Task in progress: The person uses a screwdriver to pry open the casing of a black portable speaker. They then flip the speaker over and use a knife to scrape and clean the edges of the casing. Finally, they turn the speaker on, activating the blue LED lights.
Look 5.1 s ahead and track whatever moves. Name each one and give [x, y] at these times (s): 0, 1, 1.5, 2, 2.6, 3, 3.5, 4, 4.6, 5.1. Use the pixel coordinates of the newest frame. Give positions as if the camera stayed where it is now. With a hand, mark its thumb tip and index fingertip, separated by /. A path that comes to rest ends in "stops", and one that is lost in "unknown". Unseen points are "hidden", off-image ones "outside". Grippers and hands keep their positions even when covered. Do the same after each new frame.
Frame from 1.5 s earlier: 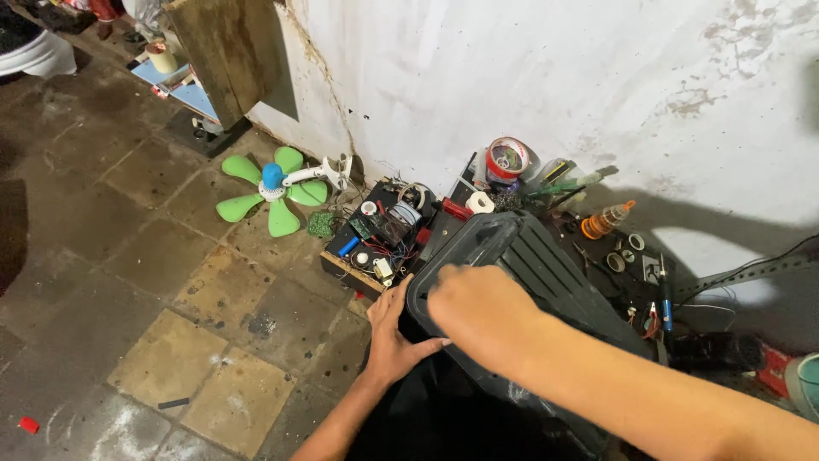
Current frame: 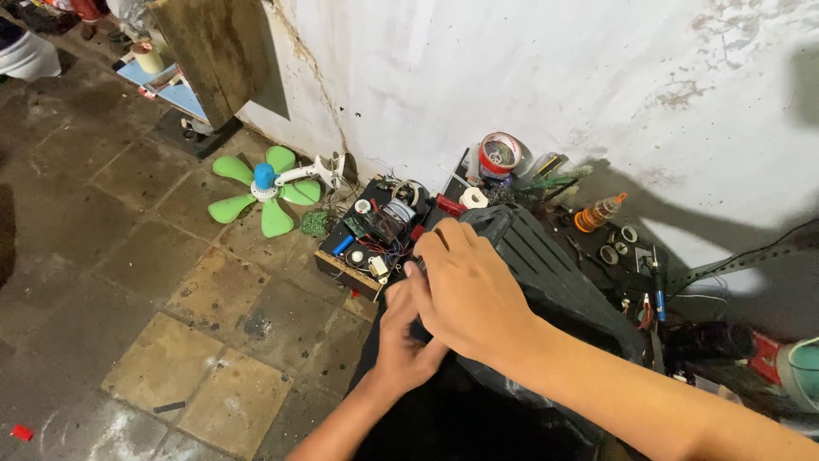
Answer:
left hand: [452, 317]/[447, 289] [454, 299]/[481, 278] [461, 297]/[476, 283] [405, 257]/[419, 249] [401, 280]/[414, 294] [401, 279]/[415, 290] [397, 280]/[415, 289] [396, 275]/[416, 292] [396, 282]/[417, 276] [395, 282]/[417, 279]
right hand: [414, 268]/[426, 266] [457, 304]/[472, 297] [452, 294]/[498, 305] [488, 303]/[478, 314] [476, 307]/[464, 303] [468, 322]/[457, 315] [472, 315]/[465, 322] [459, 297]/[455, 314] [469, 337]/[487, 315] [463, 338]/[487, 321]

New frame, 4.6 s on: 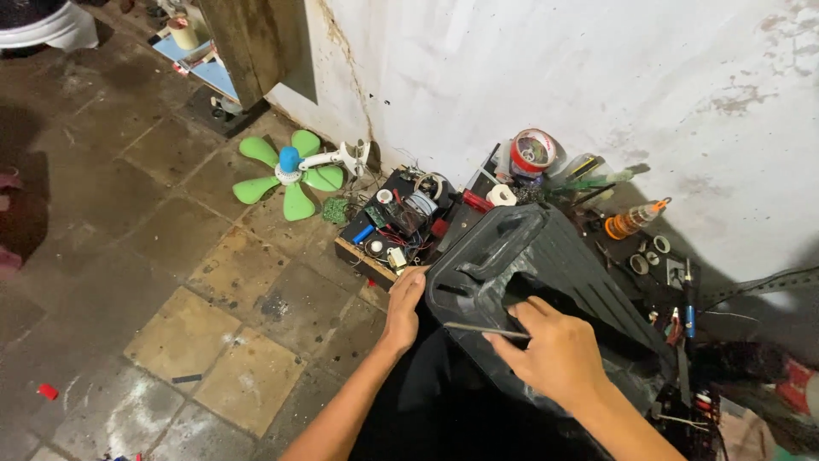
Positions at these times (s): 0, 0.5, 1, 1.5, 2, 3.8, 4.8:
black portable speaker: [548, 315] [548, 314] [550, 323] [535, 324] [608, 310] [571, 345] [645, 333]
long screwdriver with brown handle: [502, 333] [512, 340] [756, 383] [741, 389] outside hidden [657, 300]
left hand: [421, 275]/[441, 270] [419, 275]/[441, 273] [459, 249]/[455, 234] [454, 272]/[445, 230] [449, 242]/[469, 212] [464, 324]/[446, 343] [667, 330]/[633, 258]
right hand: [492, 337]/[513, 316] [486, 337]/[512, 322] [672, 354]/[669, 356] [651, 368]/[614, 387] [797, 369]/[716, 318] [654, 292]/[683, 337] [601, 293]/[604, 298]

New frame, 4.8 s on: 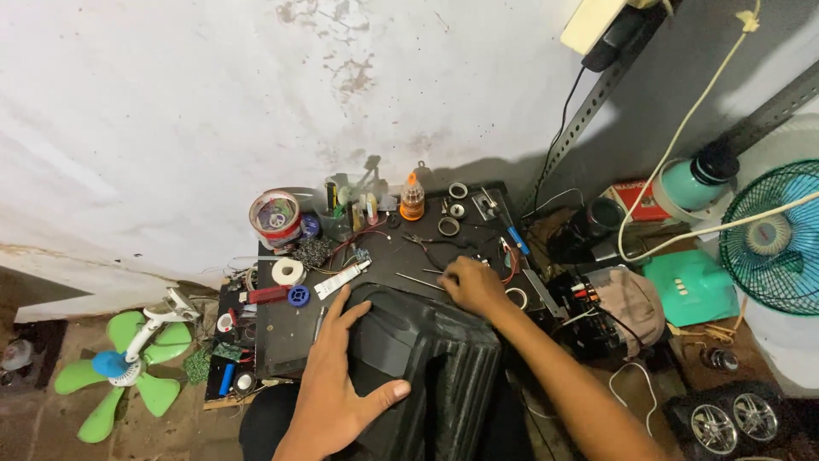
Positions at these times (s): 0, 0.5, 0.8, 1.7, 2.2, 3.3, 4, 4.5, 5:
black portable speaker: [407, 382] [404, 387] [401, 389] [397, 401] [392, 417] [399, 403] stops
left hand: [409, 377]/[371, 299] [407, 381]/[370, 300] [404, 385]/[368, 302] [405, 392]/[355, 300] [402, 395]/[357, 301] [415, 388]/[378, 303] stops
right hand: [439, 281]/[448, 280] [460, 210]/[460, 211] [455, 211]/[456, 209] [451, 205]/[457, 201] [398, 310]/[391, 315] [446, 268]/[440, 267] [453, 277]/[460, 272] [458, 307]/[457, 293] [462, 296]/[460, 288]

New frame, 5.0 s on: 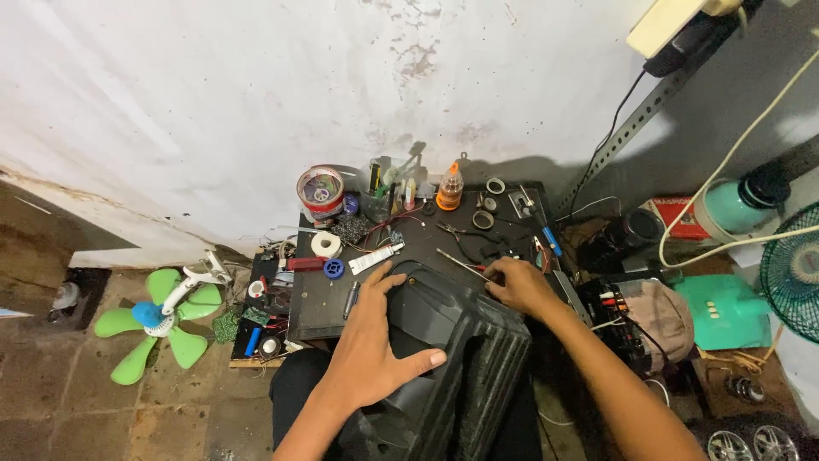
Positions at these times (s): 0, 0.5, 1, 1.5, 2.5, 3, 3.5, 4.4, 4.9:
black portable speaker: [429, 366] [427, 370] [427, 374] [422, 376] [421, 378] stops
long screwdriver with brown handle: [481, 273] [504, 239] [479, 309] [471, 309] [467, 316] [467, 317] [464, 317] [475, 308] [481, 311]
right hand: [487, 286]/[485, 278] [524, 249]/[523, 231] [500, 325]/[498, 320] [489, 324]/[487, 320] [485, 335]/[480, 330] [483, 335]/[480, 329] [479, 337]/[476, 333] [526, 330]/[487, 305] [534, 343]/[494, 306]

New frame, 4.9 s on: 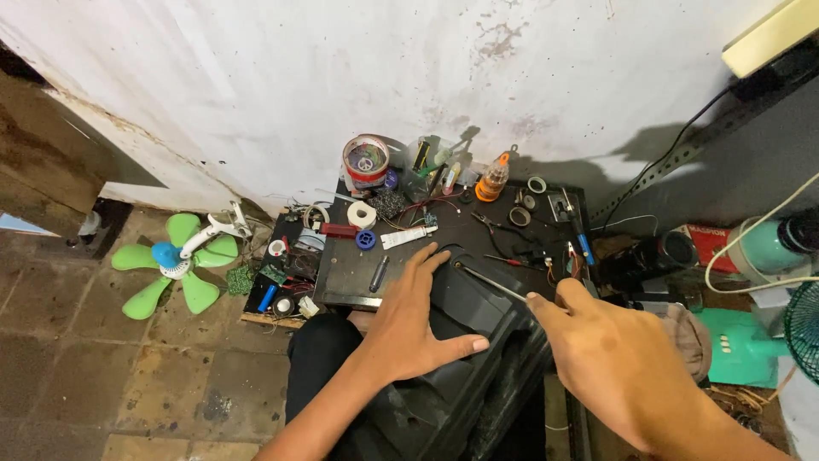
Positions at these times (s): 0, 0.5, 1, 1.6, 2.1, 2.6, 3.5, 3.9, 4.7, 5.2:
long screwdriver with brown handle: [527, 300] [522, 296] [524, 296] [523, 292] [523, 293] [522, 295] [521, 297] [521, 298] [507, 295] [507, 295]
left hand: [486, 340]/[449, 249] [486, 341]/[450, 251] [486, 340]/[454, 254] [486, 339]/[455, 255] [486, 340]/[462, 260] [491, 339]/[460, 257] [505, 316]/[455, 258] [504, 319]/[458, 261] [499, 310]/[453, 256] [502, 318]/[427, 242]
right hand: [572, 339]/[537, 297] [554, 327]/[526, 289] [565, 331]/[531, 291] [575, 329]/[531, 289] [573, 331]/[531, 290] [565, 333]/[532, 296] [554, 324]/[529, 294] [556, 328]/[532, 299] [545, 328]/[524, 316] [555, 329]/[531, 323]

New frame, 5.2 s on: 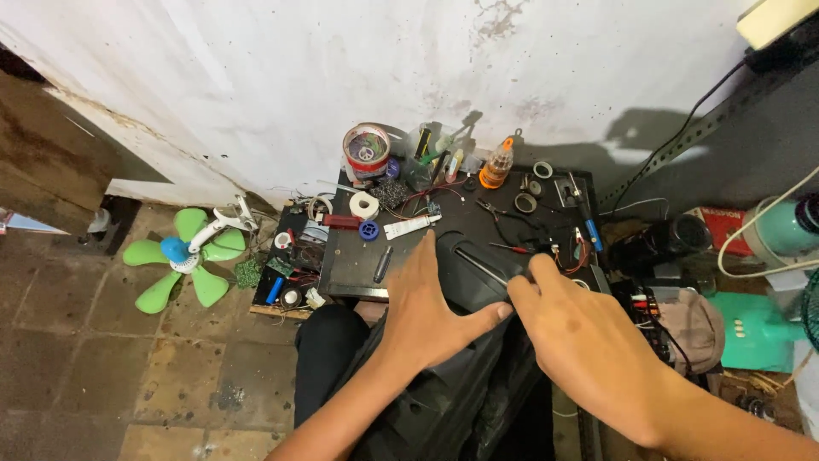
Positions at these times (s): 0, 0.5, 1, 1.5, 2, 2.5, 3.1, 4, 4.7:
black portable speaker: [452, 356] [450, 362] [446, 370] [439, 376] [438, 376] [437, 377] [436, 376] [441, 371] [444, 355]
long screwdriver with brown handle: [509, 284] [516, 287] [516, 289] [517, 286] [514, 284] [522, 284] [517, 279] [513, 280] [569, 245]
left hand: [504, 308]/[428, 232] [508, 313]/[431, 233] [508, 314]/[432, 236] [504, 335]/[429, 235] [504, 337]/[428, 238] [502, 337]/[428, 237] [503, 337]/[429, 238] [499, 333]/[425, 236] [383, 330]/[383, 302]
right hand: [560, 318]/[534, 313] [553, 311]/[544, 317] [540, 312]/[534, 321] [529, 296]/[529, 305] [535, 293]/[526, 293] [528, 302]/[524, 282] [531, 285]/[526, 281] [517, 292]/[513, 281] [584, 269]/[584, 269]

